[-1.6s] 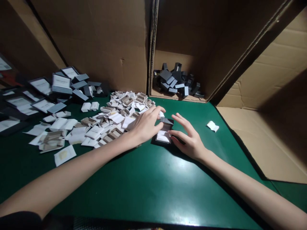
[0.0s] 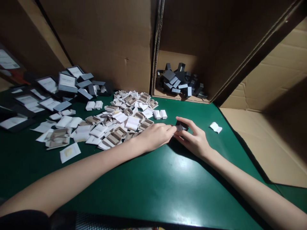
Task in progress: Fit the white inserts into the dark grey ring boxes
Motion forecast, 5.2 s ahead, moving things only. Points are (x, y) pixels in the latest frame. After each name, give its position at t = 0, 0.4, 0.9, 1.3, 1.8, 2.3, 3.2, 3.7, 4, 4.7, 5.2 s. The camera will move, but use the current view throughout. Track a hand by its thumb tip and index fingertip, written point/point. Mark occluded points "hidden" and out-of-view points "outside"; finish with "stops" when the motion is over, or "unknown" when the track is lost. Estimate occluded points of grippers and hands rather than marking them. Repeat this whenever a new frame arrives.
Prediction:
dark grey ring box: (180, 128) (181, 127) (179, 119) (174, 116) (173, 116) (185, 122) (184, 123) (174, 123) (172, 123) stops
white ring cushion insert: hidden hidden hidden (173, 122) (174, 125) hidden hidden (176, 129) (176, 128) stops
flat white lid insert: hidden hidden hidden hidden hidden hidden (149, 120) (161, 108) (172, 117) stops
left hand: (170, 134)/(171, 135) (173, 134)/(171, 137) (172, 136)/(174, 126) (171, 136)/(174, 125) (170, 137)/(176, 126) (177, 149)/(179, 145) (175, 151)/(182, 142) (174, 145)/(179, 133) (173, 144)/(176, 137) (172, 133)/(176, 127) (172, 133)/(176, 128)
right hand: (177, 136)/(175, 134) (177, 136)/(177, 135) (180, 132)/(175, 128) (182, 130)/(178, 119) (185, 130)/(178, 128) (161, 128)/(153, 129) (151, 122)/(150, 120) (167, 107)/(165, 108) (173, 115)/(172, 115) (170, 116)/(176, 114) (170, 114)/(173, 114)

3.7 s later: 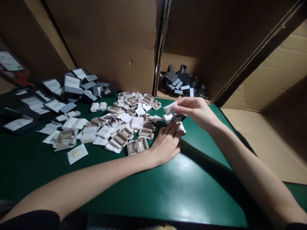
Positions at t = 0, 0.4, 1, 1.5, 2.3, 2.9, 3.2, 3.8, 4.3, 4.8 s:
dark grey ring box: (179, 123) (178, 123) (177, 120) (177, 121) (175, 119) (172, 123) (172, 121) (80, 59) (75, 73) (74, 70)
white ring cushion insert: (181, 128) (180, 128) (178, 127) (179, 129) (174, 131) (170, 132) (170, 132) (91, 70) (79, 76) hidden
flat white lid insert: (170, 108) (180, 116) (176, 116) (175, 117) (174, 117) (172, 124) (144, 108) (100, 84) (69, 67) (68, 66)
left hand: (179, 145)/(184, 133) (178, 143)/(181, 136) (177, 133)/(181, 127) (178, 132)/(182, 128) (176, 134)/(180, 132) (165, 118)/(173, 112) (165, 116)/(173, 110) (75, 58)/(73, 52) (68, 70)/(61, 63) (91, 68)/(94, 62)
right hand: (174, 107)/(172, 108) (179, 115)/(178, 115) (175, 116)/(181, 114) (175, 114)/(178, 114) (176, 118)/(172, 115) (173, 119)/(176, 119) (173, 117)/(174, 118) (170, 116)/(170, 116) (168, 117)/(167, 119) (168, 118)/(166, 120)

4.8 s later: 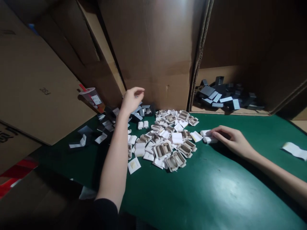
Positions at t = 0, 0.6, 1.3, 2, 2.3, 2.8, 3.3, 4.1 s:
bunch of dark grey ring boxes: hidden hidden hidden hidden hidden hidden (233, 101) (215, 95)
white ridged insert: (208, 136) (203, 132) (203, 132) (210, 139) (212, 142) (216, 143) stops
left hand: (143, 96)/(145, 91) (162, 124)/(165, 118) (157, 125)/(164, 119) (163, 123)/(158, 120) (175, 123)/(170, 119) (187, 133)/(188, 127) (179, 132)/(189, 123) (175, 129)/(186, 118)
right hand: (213, 134)/(210, 135) (209, 140)/(204, 136) (210, 140)/(204, 136) (218, 146)/(212, 142) (222, 150)/(219, 146) (237, 141)/(233, 136) (225, 109)/(227, 102) (206, 102)/(212, 87)

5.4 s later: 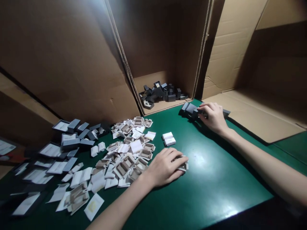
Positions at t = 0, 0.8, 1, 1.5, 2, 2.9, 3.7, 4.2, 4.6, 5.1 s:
white ring cushion insert: (183, 167) (179, 156) (174, 152) (180, 151) (157, 135) (168, 138) (170, 141) (171, 140) (172, 141) (178, 135)
dark grey ring box: (199, 114) (192, 125) (183, 126) (178, 128) (171, 136) (177, 128) (175, 128) stops
bunch of dark grey ring boxes: (197, 112) (209, 115) stops
left hand: (183, 170)/(188, 160) (175, 160)/(185, 149) (173, 157)/(179, 142) (180, 156)/(185, 148) (160, 144)/(161, 129) (169, 143)/(167, 130) (171, 146)/(168, 135) (171, 149)/(166, 134) (170, 151)/(170, 133) (168, 147)/(169, 134)
right hand: (200, 114)/(198, 110) (197, 121)/(193, 117) (195, 131)/(193, 133) (186, 134)/(181, 123) (187, 135)/(181, 132) (183, 140)/(178, 137) (180, 147)/(176, 140) (178, 147)/(175, 139) (177, 148)/(175, 138) (183, 139)/(180, 134)

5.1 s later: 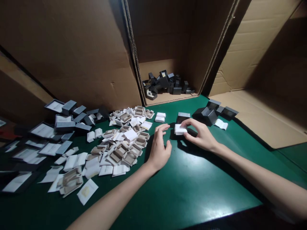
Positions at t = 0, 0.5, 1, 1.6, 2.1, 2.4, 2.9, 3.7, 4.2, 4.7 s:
white ring cushion insert: (180, 130) (179, 140) (179, 137) (175, 138) (173, 142) (174, 141) (176, 138) (173, 137) stops
dark grey ring box: (183, 119) (176, 133) (177, 133) (175, 133) (181, 134) (183, 136) (182, 135) (179, 136) (175, 129) (173, 128)
left hand: (167, 141)/(171, 127) (176, 147)/(172, 125) (174, 147)/(171, 126) (173, 144)/(170, 126) (175, 144)/(176, 141) (175, 142)/(176, 140) (174, 142)/(175, 144) (175, 143)/(175, 147) (174, 143)/(179, 141) (174, 143)/(179, 141)
right hand: (185, 134)/(182, 128) (185, 144)/(180, 138) (186, 143)/(180, 136) (181, 144)/(174, 136) (181, 141)/(179, 138) (181, 141)/(181, 141) (180, 141)/(180, 144) (181, 143)/(181, 143) (179, 134)/(178, 132) (179, 132)/(177, 132)

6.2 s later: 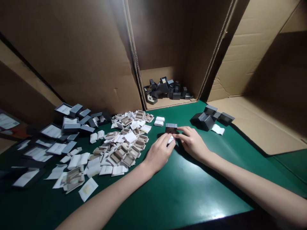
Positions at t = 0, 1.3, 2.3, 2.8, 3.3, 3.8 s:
white ring cushion insert: (171, 140) (171, 133) (169, 134) (169, 138) (169, 140) (173, 147)
dark grey ring box: (171, 132) (168, 128) (167, 128) (169, 131) (169, 133) (171, 139)
white ridged insert: (159, 121) (159, 121) (159, 121) (149, 118) (152, 114) (155, 114)
left hand: (169, 146)/(175, 140) (174, 152)/(175, 137) (169, 150)/(174, 136) (170, 152)/(174, 139) (170, 152)/(175, 142) (171, 155)/(177, 148)
right hand: (183, 138)/(174, 137) (182, 132)/(177, 132) (171, 114)/(167, 115) (149, 124)/(146, 121) (155, 117)/(152, 118) (146, 132)/(142, 130)

